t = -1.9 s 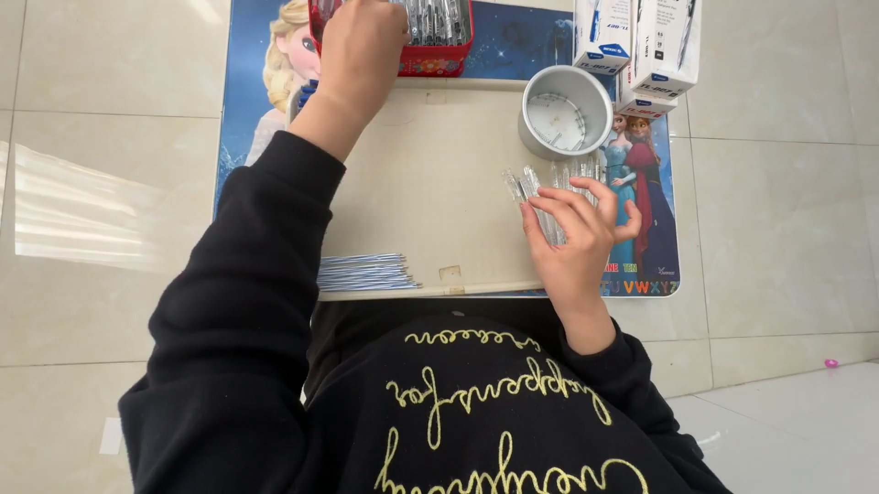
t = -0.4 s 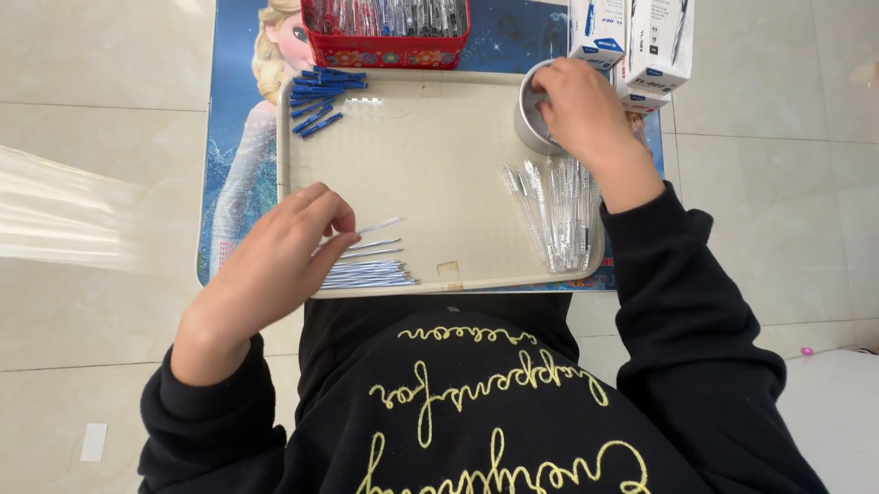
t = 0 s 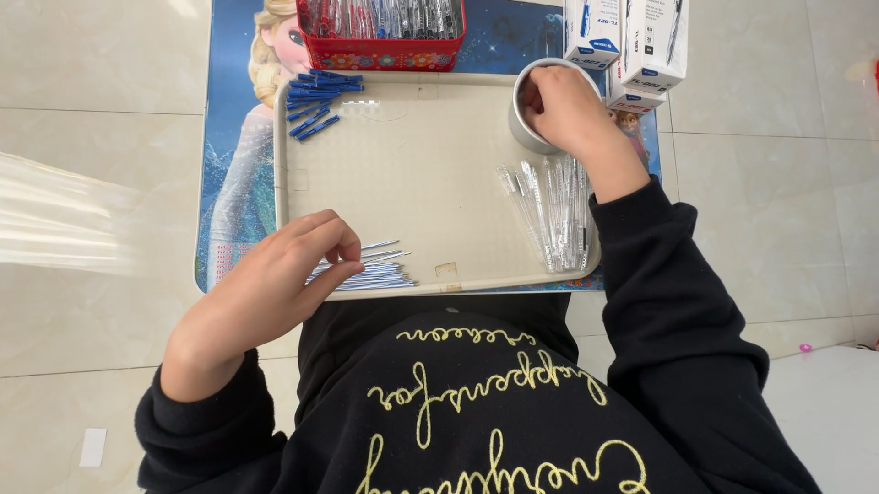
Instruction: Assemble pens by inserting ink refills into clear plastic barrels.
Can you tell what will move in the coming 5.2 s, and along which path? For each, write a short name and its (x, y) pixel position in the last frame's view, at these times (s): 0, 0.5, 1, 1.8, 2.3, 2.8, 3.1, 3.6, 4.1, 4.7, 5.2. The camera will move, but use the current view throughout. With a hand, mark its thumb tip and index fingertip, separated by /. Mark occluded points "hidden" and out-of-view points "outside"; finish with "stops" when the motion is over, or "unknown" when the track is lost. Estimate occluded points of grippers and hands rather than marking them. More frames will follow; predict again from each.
white and blue ink refill: (368, 246) (440, 252) (487, 254) (470, 241) (450, 224) (457, 232) (460, 236) hidden hidden hidden hidden
clear plastic pen barrel: hidden hidden hidden hidden (517, 227) (503, 232) (486, 241) (522, 233) (498, 231) stops
blue pen plunger: (319, 128) (319, 128) (319, 128) (319, 128) (319, 128) (319, 128) (319, 128) (319, 128) (338, 135) (448, 229) (450, 229)
small metal spring: hidden hidden (515, 225) (489, 223) (474, 219) hidden hidden hidden hidden hidden hidden
left hand: (354, 263)/(346, 268) (427, 273)/(441, 247) (461, 279)/(482, 265) (444, 266)/(464, 254) (419, 231)/(431, 229) (425, 228)/(437, 232) (425, 230)/(441, 238) (311, 138)/(306, 127) (315, 146)/(315, 140) (408, 224)/(428, 231) (410, 222)/(425, 231)
right hand: (531, 109)/(530, 105) (552, 145)/(545, 140) (523, 215)/(518, 210) (505, 202)/(519, 185) (509, 228)/(499, 224) (507, 232)/(497, 203) (494, 239)/(480, 211) (500, 234)/(509, 228) (488, 236)/(496, 226) stops

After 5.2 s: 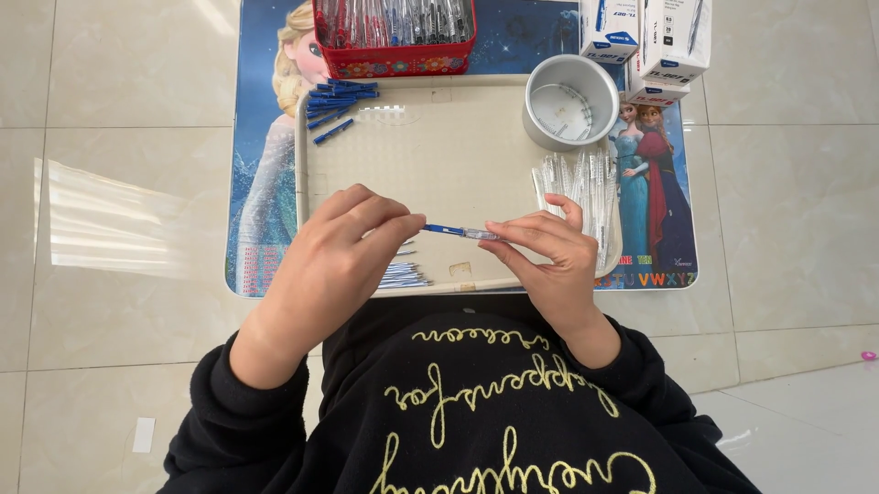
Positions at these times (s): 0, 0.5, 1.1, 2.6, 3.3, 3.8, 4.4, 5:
clear plastic pen barrel: (490, 235) (487, 240) (389, 32) hidden hidden hidden hidden hidden
blue pen plunger: (444, 229) (476, 240) hidden hidden hidden hidden hidden hidden
white and blue ink refill: (367, 249) (367, 249) (367, 249) (375, 227) (368, 246) (416, 226) (371, 209) (411, 222)
small metal spring: hidden hidden hidden hidden hidden (436, 167) (413, 165) (434, 223)
left hand: (402, 222)/(415, 231) (432, 233)/(466, 229) (367, 55)/(362, 74) (350, 234)/(347, 238) (346, 250)/(342, 257) (389, 240)/(402, 233) (350, 225)/(360, 220) (379, 219)/(387, 225)
right hand: (482, 240)/(486, 228) (479, 245)/(480, 231) (510, 214)/(541, 178) (572, 112)/(574, 101) (551, 106)/(544, 104) (523, 157)/(526, 129) (430, 163)/(433, 165) (463, 224)/(452, 219)

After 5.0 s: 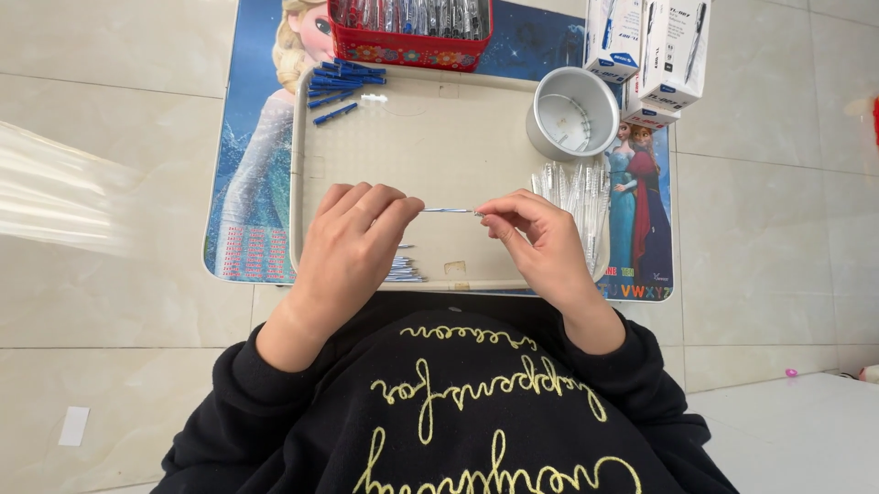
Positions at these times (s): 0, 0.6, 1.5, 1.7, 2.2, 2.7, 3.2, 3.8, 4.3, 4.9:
white and blue ink refill: (442, 210) (447, 215) (457, 235) (450, 227) (440, 212) (439, 208) hidden hidden hidden hidden
clear plastic pen barrel: hidden hidden hidden hidden (494, 194) (486, 212) (524, 207) (474, 210) (471, 208) (465, 219)
blue pen plunger: (335, 114) (335, 114) (335, 114) (335, 114) (335, 114) (335, 114) (346, 118) (358, 122) (430, 204) (438, 216)
small metal spring: (474, 211) (478, 217) (472, 233) (475, 223) (465, 208) hidden hidden hidden hidden hidden
left hand: (406, 204)/(415, 211) (409, 207)/(416, 217) (435, 234)/(432, 243) (422, 227)/(423, 234) (408, 214)/(415, 217) (394, 203)/(409, 211) (391, 178)/(383, 129) (336, 134)/(332, 126) (401, 205)/(407, 208) (431, 221)/(432, 197)
right hand: (486, 218)/(475, 212) (484, 221)/(471, 215) (469, 235)/(461, 226) (531, 209)/(542, 208) (500, 211)/(508, 198) (494, 214)/(491, 206) (511, 219)/(514, 211) (474, 216)/(476, 207) (474, 212)/(475, 203) (471, 217)/(467, 208)

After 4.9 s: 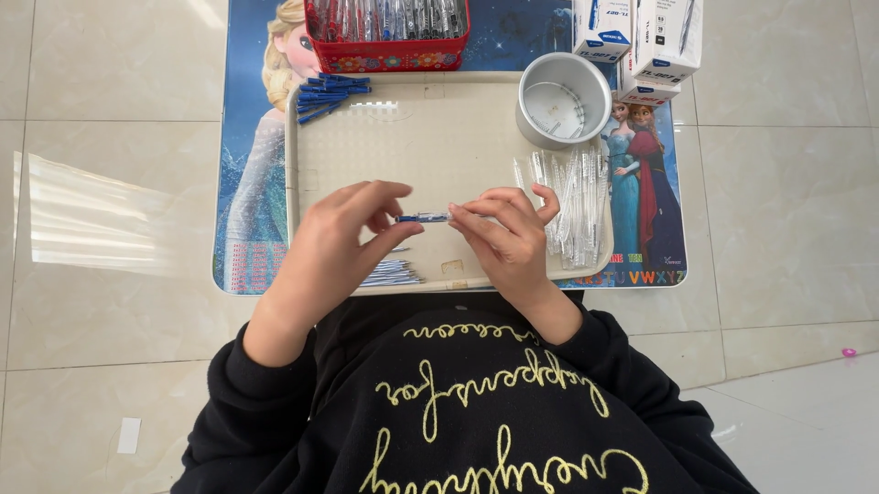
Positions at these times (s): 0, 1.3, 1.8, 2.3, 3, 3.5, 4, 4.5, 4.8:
white and blue ink refill: (358, 254) (358, 254) (358, 254) (358, 260) (354, 220) (364, 227) (359, 228) (357, 224) (374, 213)
small metal spring: hidden hidden hidden hidden hidden hidden hidden (548, 113) (520, 144)
left hand: (410, 223)/(409, 199) (360, 3)/(360, 19) (343, 84)/(340, 89) (349, 265)/(346, 260) (343, 235)/(340, 233) (352, 240)/(348, 239) (348, 238)/(342, 239) (344, 236)/(342, 235) (360, 225)/(372, 215)
right hand: (455, 216)/(448, 207) (462, 211)/(466, 202) (462, 212)/(463, 206) (454, 218)/(454, 206) (564, 136)/(557, 128) (555, 128)/(558, 119) (558, 146)/(548, 136) (560, 116)/(551, 114) (546, 152)/(539, 145)

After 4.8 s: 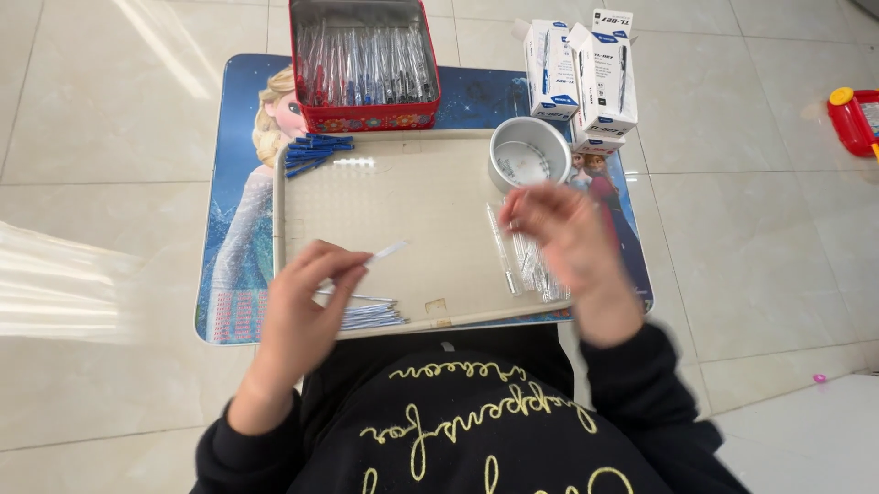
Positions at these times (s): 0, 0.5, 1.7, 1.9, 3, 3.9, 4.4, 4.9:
white and blue ink refill: (376, 257) (423, 270) (431, 266) (434, 267) (439, 275) (408, 288) hidden hidden
clear plastic pen barrel: hidden hidden hidden hidden (501, 238) (467, 263) (495, 232) (496, 240)
small metal spring: (495, 196) (459, 238) (446, 249) (446, 250) hidden hidden hidden hidden
left hand: (361, 269)/(372, 260) (419, 275)/(424, 273) (412, 283)/(423, 275) (414, 282)/(424, 274) (426, 282)/(434, 278) (424, 287)/(419, 259) (406, 271)/(407, 264) (335, 154)/(333, 142)
right hand: (519, 202)/(512, 196) (478, 233)/(466, 225) (466, 254)/(470, 243) (500, 253)/(513, 243) (505, 231)/(500, 237) (465, 259)/(455, 260) (501, 229)/(492, 227) (499, 239)/(490, 231)

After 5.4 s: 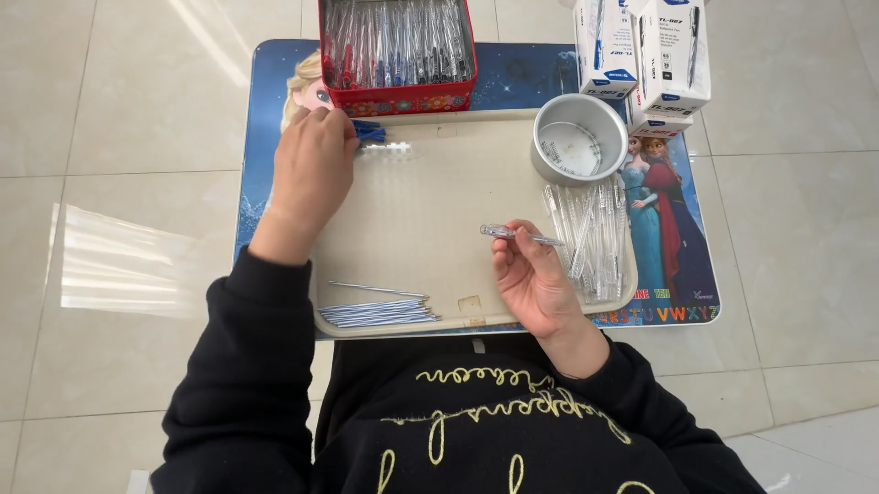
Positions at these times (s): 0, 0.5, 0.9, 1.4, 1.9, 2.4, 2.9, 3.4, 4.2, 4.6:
clear plastic pen barrel: (521, 236) (513, 242) (515, 243) (519, 252) (519, 244) (517, 243) (515, 241) (514, 243) (513, 248) (401, 90)
blue pen plunger: hidden (448, 247) (451, 246) (459, 250) (458, 241) (467, 244) (469, 244) (468, 246) (474, 253) (386, 125)
left hand: (348, 141)/(346, 139) (421, 240)/(434, 237) (423, 237)/(438, 234) (433, 243)/(444, 241) (439, 242)/(443, 227) (449, 248)/(453, 240) (449, 248)/(453, 241) (454, 251)/(456, 245) (459, 256)/(463, 248) (384, 143)/(382, 146)
right hand: (521, 234)/(510, 227) (508, 239)/(500, 233) (510, 242)/(500, 236) (503, 251)/(498, 244) (506, 240)/(498, 236) (497, 242)/(491, 238) (504, 235)/(491, 238) (498, 239)/(485, 242) (496, 243)/(486, 229) (503, 226)/(478, 214)

